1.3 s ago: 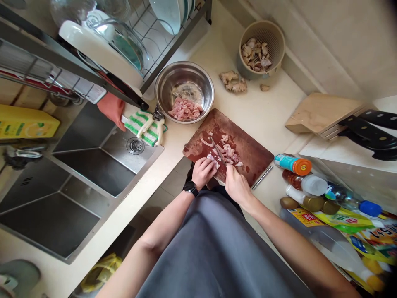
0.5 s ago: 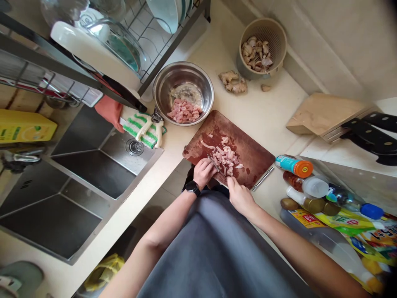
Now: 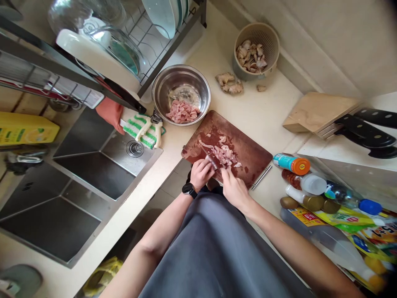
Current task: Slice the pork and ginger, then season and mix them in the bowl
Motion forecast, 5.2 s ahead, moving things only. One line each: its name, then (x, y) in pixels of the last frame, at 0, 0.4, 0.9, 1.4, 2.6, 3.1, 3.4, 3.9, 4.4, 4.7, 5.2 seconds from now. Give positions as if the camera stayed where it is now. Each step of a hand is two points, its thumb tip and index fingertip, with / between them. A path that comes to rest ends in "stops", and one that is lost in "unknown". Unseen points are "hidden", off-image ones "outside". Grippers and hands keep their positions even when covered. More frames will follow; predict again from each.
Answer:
steel cleaver with black handle: (211, 159) (209, 164) (204, 155) (218, 157) (201, 151) (211, 152) (209, 164) (204, 154) (211, 154) (210, 164) (201, 151)
right hand: (226, 178)/(221, 169) (223, 181)/(219, 175) (218, 176)/(215, 173) (230, 180)/(226, 170) (218, 176)/(213, 169) (221, 171)/(217, 166) (226, 186)/(221, 176) (219, 177)/(216, 172) (221, 172)/(218, 166) (226, 186)/(221, 175) (218, 174)/(213, 170)

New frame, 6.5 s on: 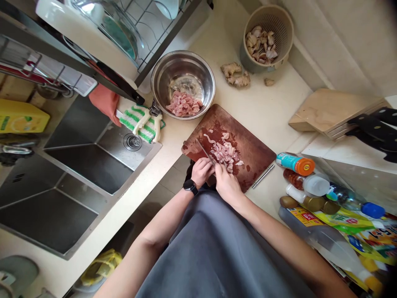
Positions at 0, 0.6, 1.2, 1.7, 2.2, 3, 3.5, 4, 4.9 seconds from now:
steel cleaver with black handle: (205, 151) (216, 151) (211, 163) (217, 167) (259, 166) (228, 144) (224, 127) (250, 144) (250, 170)
batch of raw pork slices: (224, 153) (225, 152) (225, 154) (223, 154) (224, 152) (218, 141) (216, 124) (184, 91) (190, 95)
left hand: (214, 167)/(214, 166) (215, 170)/(216, 167) (216, 171)/(215, 170) (215, 170)/(217, 169) (219, 161)/(221, 158) (228, 146)/(228, 132) (224, 120)/(224, 114) (181, 81)/(185, 80) (195, 101)/(197, 93)
right hand: (220, 175)/(216, 168) (226, 174)/(222, 163) (224, 183)/(219, 174) (231, 189)/(225, 179) (253, 182)/(252, 178) (216, 162)/(217, 158) (208, 150)/(211, 150) (236, 162)/(238, 163) (239, 181)/(240, 179)

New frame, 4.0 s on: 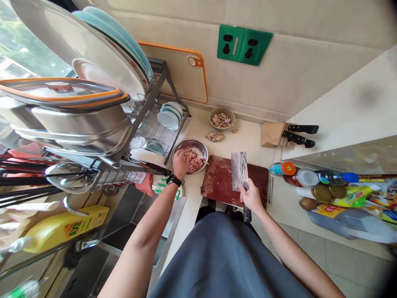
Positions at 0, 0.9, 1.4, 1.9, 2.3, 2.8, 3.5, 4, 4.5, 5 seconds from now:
steel cleaver with black handle: (239, 171) (253, 188) (256, 185) (256, 184) (254, 181) stops
small ginger piece: (234, 131) (234, 131) (234, 131) (234, 131) (234, 131) (225, 135) (236, 140) (212, 176) (224, 182) (220, 170)
left hand: (190, 155)/(191, 153) (199, 161)/(199, 156) (202, 179)/(205, 183) (191, 170)/(191, 173) (198, 183)/(199, 185) (199, 193)/(199, 198) (202, 190)/(202, 194) (211, 173)/(212, 174) (221, 179)/(223, 179) (217, 167)/(218, 169)
right hand: (239, 185)/(241, 186) (252, 200)/(253, 200) (258, 195)/(261, 195) (262, 188)/(264, 183) (233, 148)/(229, 144) (226, 140)/(221, 134) (236, 134)/(232, 141) (214, 172)/(212, 173) (216, 138)/(221, 135) (219, 145)/(222, 143)

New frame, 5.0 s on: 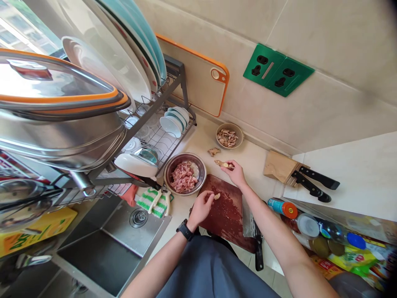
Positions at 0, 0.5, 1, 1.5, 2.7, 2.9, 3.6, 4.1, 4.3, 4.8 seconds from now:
steel cleaver with black handle: (249, 219) (249, 219) (249, 219) (249, 219) (249, 219) (249, 219) (251, 222) (244, 212) (238, 212) (232, 202)
small ginger piece: (217, 196) (221, 202) (224, 209) (224, 209) (218, 200) stops
large knobbly ginger root: (223, 165) (219, 187) (225, 192) (233, 195) (224, 157) stops
left hand: (214, 193)/(215, 194) (219, 189)/(220, 186) (226, 194)/(225, 201) (235, 195)/(233, 199) (220, 203)/(223, 201) (226, 210)/(226, 203) (231, 217)/(235, 212) (235, 218)/(238, 216) stops
right hand: (221, 167)/(224, 164) (226, 187)/(223, 186) (225, 186)/(229, 195) (235, 187)/(236, 195) unknown

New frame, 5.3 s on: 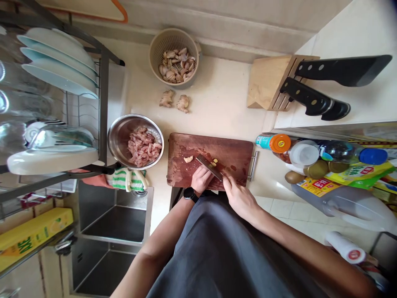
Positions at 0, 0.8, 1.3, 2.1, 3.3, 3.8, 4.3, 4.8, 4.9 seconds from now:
steel cleaver with black handle: (210, 168) (209, 168) (209, 157) (202, 161) (200, 161) (202, 166) (202, 167) (202, 155) (206, 162)
right hand: (229, 187)/(222, 177) (230, 190)/(222, 178) (221, 174)/(215, 165) (221, 180)/(216, 171) (220, 179)/(215, 169) (224, 185)/(218, 174) (225, 186)/(219, 175) (219, 174)/(216, 168) (223, 179)/(219, 170)

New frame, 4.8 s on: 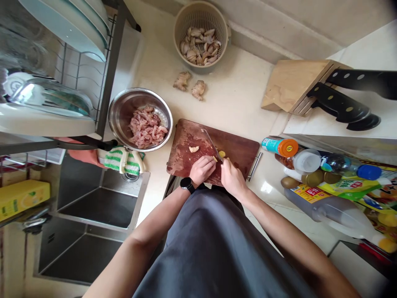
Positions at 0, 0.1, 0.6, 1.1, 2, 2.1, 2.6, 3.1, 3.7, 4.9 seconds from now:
steel cleaver with black handle: (213, 147) (216, 154) (211, 160) (215, 147) (207, 156) (207, 156) (205, 156) (208, 156) (202, 152) (208, 155)
right hand: (223, 169)/(220, 162) (227, 174)/(223, 165) (228, 182)/(222, 170) (224, 168)/(222, 165) (227, 178)/(221, 168) (227, 178)/(222, 169) (226, 173)/(221, 168) (228, 176)/(222, 166) (222, 169)/(218, 166) (223, 175)/(219, 168)

